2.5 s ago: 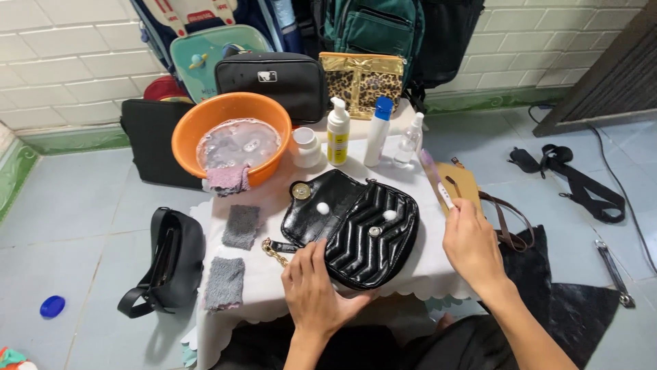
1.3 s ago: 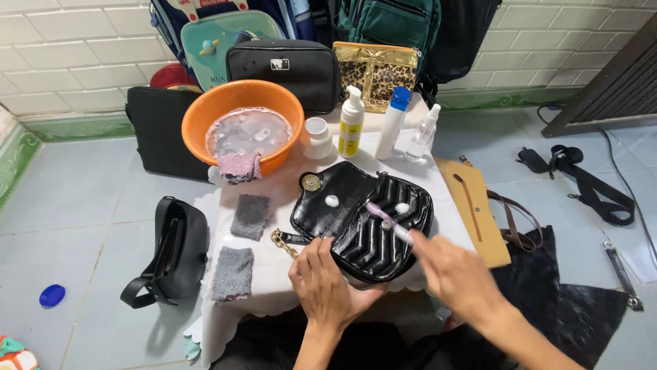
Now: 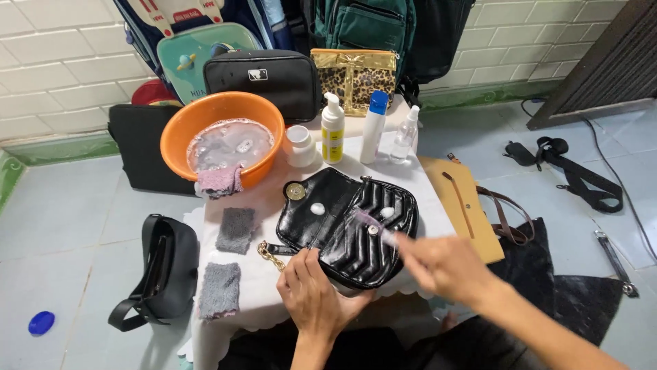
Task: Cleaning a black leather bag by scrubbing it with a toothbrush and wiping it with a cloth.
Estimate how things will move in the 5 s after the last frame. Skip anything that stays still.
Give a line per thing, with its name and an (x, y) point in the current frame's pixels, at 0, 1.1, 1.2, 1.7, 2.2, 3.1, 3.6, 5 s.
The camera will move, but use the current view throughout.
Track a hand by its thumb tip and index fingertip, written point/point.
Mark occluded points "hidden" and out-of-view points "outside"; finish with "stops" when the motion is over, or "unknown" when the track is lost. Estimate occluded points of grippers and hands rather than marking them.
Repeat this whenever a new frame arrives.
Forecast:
pink and white toothbrush: (386, 235) (375, 253) (374, 263) (363, 268) (377, 270) (383, 263) (377, 258) (392, 272)
right hand: (404, 264)/(384, 254) (399, 271)/(383, 256) (404, 274)/(379, 257) (393, 280)/(372, 271) (407, 289)/(386, 273) (414, 288)/(396, 264) (396, 284)/(385, 254) (431, 305)/(406, 268)

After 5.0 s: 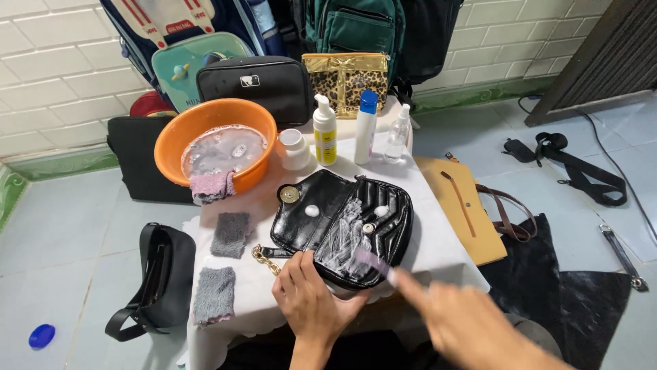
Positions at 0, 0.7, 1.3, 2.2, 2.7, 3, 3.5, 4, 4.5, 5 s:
pink and white toothbrush: (387, 271) (358, 282) (412, 255) (404, 247) (373, 238) (367, 240) (356, 253) (348, 272) (362, 237) (354, 284)
left hand: (375, 282)/(309, 253) (367, 284)/(309, 254) (369, 282)/(307, 255) (371, 280)/(308, 252) (372, 281)/(307, 255) (372, 283)/(307, 255) (372, 284)/(310, 256) (366, 285)/(309, 255) (371, 284)/(308, 256) (360, 286)/(308, 253)
right hand: (427, 303)/(401, 267) (399, 326)/(373, 280) (450, 300)/(419, 262) (434, 291)/(406, 255) (402, 274)/(378, 243) (391, 275)/(368, 251) (386, 271)/(362, 249) (385, 289)/(358, 270) (391, 266)/(368, 240) (383, 315)/(371, 275)

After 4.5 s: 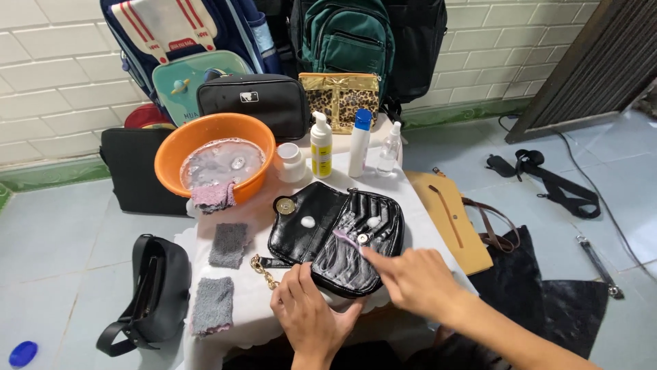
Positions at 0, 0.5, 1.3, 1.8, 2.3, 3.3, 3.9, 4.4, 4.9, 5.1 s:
pink and white toothbrush: (359, 248) (351, 294) (355, 255) (358, 289) (370, 292) (387, 274) (379, 273) (400, 251) (407, 233) (389, 253)
right hand: (388, 277)/(365, 251) (379, 325)/(367, 286) (366, 309)/(365, 265) (381, 327)/(376, 284) (401, 336)/(386, 299) (412, 313)/(404, 268) (402, 303)/(389, 273) (417, 285)/(410, 253) (419, 270)/(411, 233) (412, 296)/(403, 253)

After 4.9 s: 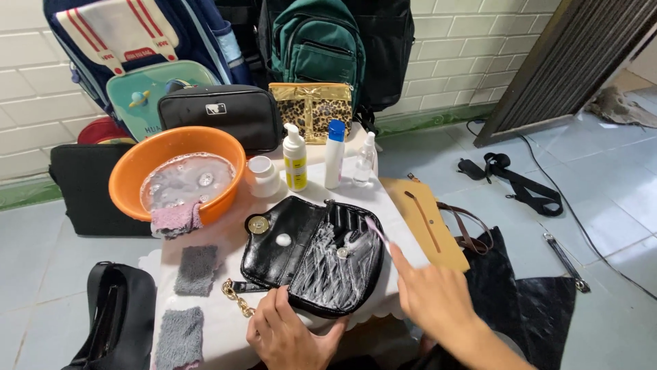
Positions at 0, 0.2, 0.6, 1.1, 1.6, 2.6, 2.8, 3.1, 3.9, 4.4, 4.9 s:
pink and white toothbrush: (388, 245) (371, 267) (384, 242) (387, 264) (382, 245) (349, 264) (371, 235) (369, 229) (338, 252) (365, 222) (350, 239)
right hand: (402, 283)/(392, 244) (396, 309)/(385, 266) (404, 288)/(393, 243) (408, 313)/(398, 267) (406, 292)/(393, 245) (377, 296)/(362, 261) (384, 272)/(368, 245) (384, 263)/(366, 238) (366, 274)/(345, 243) (383, 256)/(365, 228) (369, 263)/(357, 230)

